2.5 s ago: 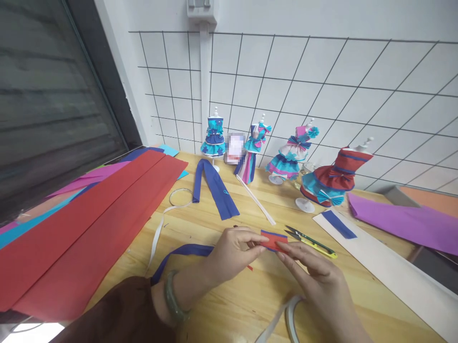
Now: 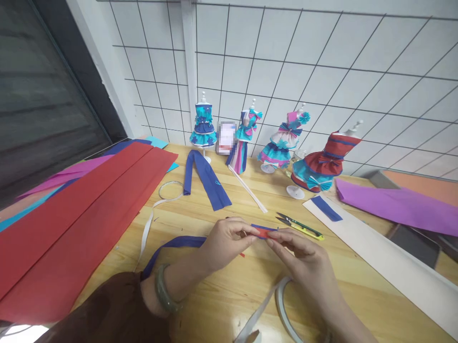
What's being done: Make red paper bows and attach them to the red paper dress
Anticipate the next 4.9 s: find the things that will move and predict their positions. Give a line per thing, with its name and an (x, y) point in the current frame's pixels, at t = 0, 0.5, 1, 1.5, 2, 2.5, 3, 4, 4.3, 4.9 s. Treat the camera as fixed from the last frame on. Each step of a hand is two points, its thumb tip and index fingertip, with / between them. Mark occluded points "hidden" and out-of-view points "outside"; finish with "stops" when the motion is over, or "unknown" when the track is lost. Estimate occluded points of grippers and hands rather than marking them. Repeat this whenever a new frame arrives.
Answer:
small red and blue paper bow: (263, 232) (262, 233) (261, 233) (260, 234) (258, 234) (257, 235) (259, 238) (259, 239) stops
left hand: (257, 240)/(263, 236) (256, 236)/(260, 235) (255, 236)/(255, 237) (256, 237)/(257, 235) (254, 237)/(257, 234) (252, 236)/(256, 233) (253, 238)/(258, 242) (253, 240)/(256, 245) (255, 243)/(259, 242) (253, 242)/(256, 245)
right hand: (271, 242)/(267, 237) (274, 242)/(264, 235) (274, 242)/(267, 239) (273, 242)/(268, 240) (275, 242)/(265, 234) (274, 242)/(266, 243) (269, 247)/(261, 230) (267, 247)/(258, 238) (267, 246)/(259, 244) (266, 246)/(257, 245)

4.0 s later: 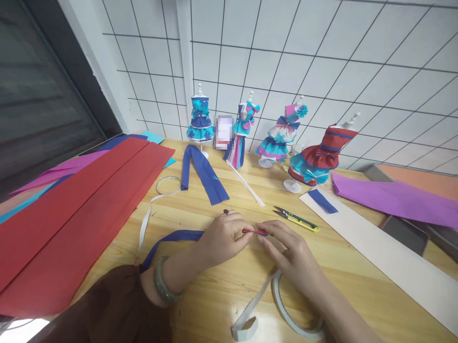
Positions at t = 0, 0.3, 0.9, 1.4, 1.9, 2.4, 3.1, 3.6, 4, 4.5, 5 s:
small red and blue paper bow: (255, 232) (253, 232) (253, 233) (253, 234) (245, 219) (240, 207) (234, 201) (231, 199) (249, 214) (253, 216) (247, 214)
roll of white double-sided tape: (300, 302) (300, 302) (300, 302) (300, 302) (300, 302) (297, 298) (285, 292) (276, 294) stops
left hand: (250, 232)/(253, 237) (252, 236)/(256, 235) (250, 235)/(253, 237) (248, 234)/(252, 238) (242, 221)/(246, 223) (238, 210)/(238, 211) (236, 204)/(235, 207) (233, 203)/(232, 206) (251, 217)/(244, 218) (252, 219)/(247, 222) (251, 216)/(244, 219)
right hand: (264, 239)/(255, 230) (264, 238)/(255, 236) (263, 238)/(254, 238) (263, 237)/(253, 235) (267, 297)/(262, 286) (259, 252)/(262, 261) (255, 242)/(252, 246) (251, 264)/(246, 230) (265, 233)/(257, 229) (261, 236)/(255, 237) (264, 236)/(255, 234)

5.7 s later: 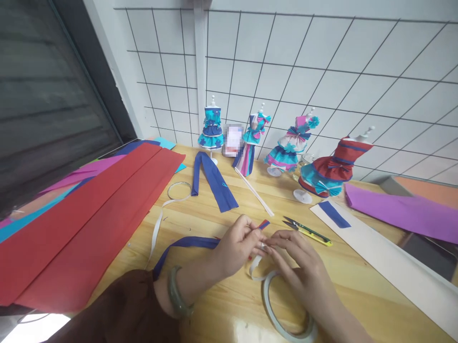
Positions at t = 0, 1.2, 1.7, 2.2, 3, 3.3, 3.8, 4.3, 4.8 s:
small red and blue paper bow: (262, 226) (252, 218) (256, 223) (254, 222) (266, 240) (266, 240) (264, 235) (263, 232) (259, 223)
left hand: (263, 229)/(257, 232) (257, 221)/(250, 225) (260, 227)/(254, 229) (257, 227)/(253, 228) (268, 242)/(261, 243) (268, 243)/(262, 244) (265, 241)/(260, 241) (266, 236)/(260, 237) (258, 227)/(257, 230)
right hand: (273, 252)/(265, 244) (280, 247)/(268, 244) (268, 256)/(258, 253) (272, 253)/(263, 236) (252, 275)/(250, 280) (250, 276)/(253, 283) (253, 281)/(251, 287) (256, 274)/(257, 281) (257, 270)/(258, 282)

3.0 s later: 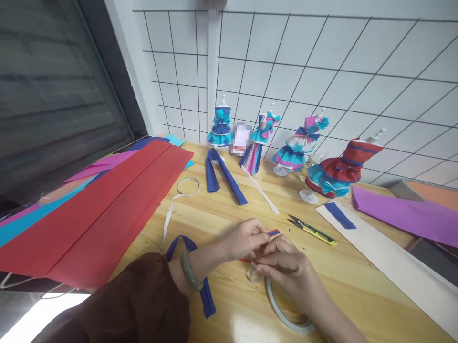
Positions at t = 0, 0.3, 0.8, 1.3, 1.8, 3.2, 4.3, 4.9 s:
small red and blue paper bow: (272, 234) (272, 235) (270, 230) (269, 227) (265, 218) (263, 215) (275, 231) (280, 236)
left hand: (274, 237)/(267, 237) (273, 237)/(268, 239) (271, 235)/(266, 236) (272, 230)/(266, 232) (265, 222)/(263, 224) (264, 218)/(261, 221) (269, 233)/(274, 236) (269, 239)/(276, 238)
right hand: (257, 266)/(256, 270) (256, 267)/(258, 273) (259, 271)/(257, 277) (261, 264)/(262, 271) (263, 260)/(263, 272) (271, 251)/(271, 261) (277, 245)/(285, 216) (278, 239)/(285, 217)

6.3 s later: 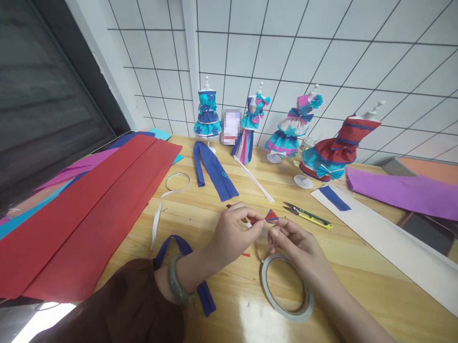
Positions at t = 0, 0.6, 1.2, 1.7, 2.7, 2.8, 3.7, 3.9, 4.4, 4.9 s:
small red and blue paper bow: (269, 217) (273, 222) (272, 221) (272, 221) (276, 237) (276, 237) (272, 230) (272, 226) (269, 223) (269, 223)
left hand: (262, 222)/(264, 223) (267, 226)/(268, 226) (268, 224)/(269, 224) (266, 226)/(269, 228) (271, 240)/(276, 247) (271, 240)/(275, 247) (273, 233)/(275, 233) (272, 224)/(272, 227) (265, 230)/(274, 230) (262, 226)/(266, 230)
right hand: (272, 230)/(266, 226) (272, 230)/(268, 235) (271, 229)/(269, 232) (270, 230)/(267, 229) (273, 244)/(272, 253) (273, 244)/(271, 253) (272, 237)/(271, 242) (274, 230)/(273, 234) (269, 228)/(268, 234) (267, 231)/(265, 234)

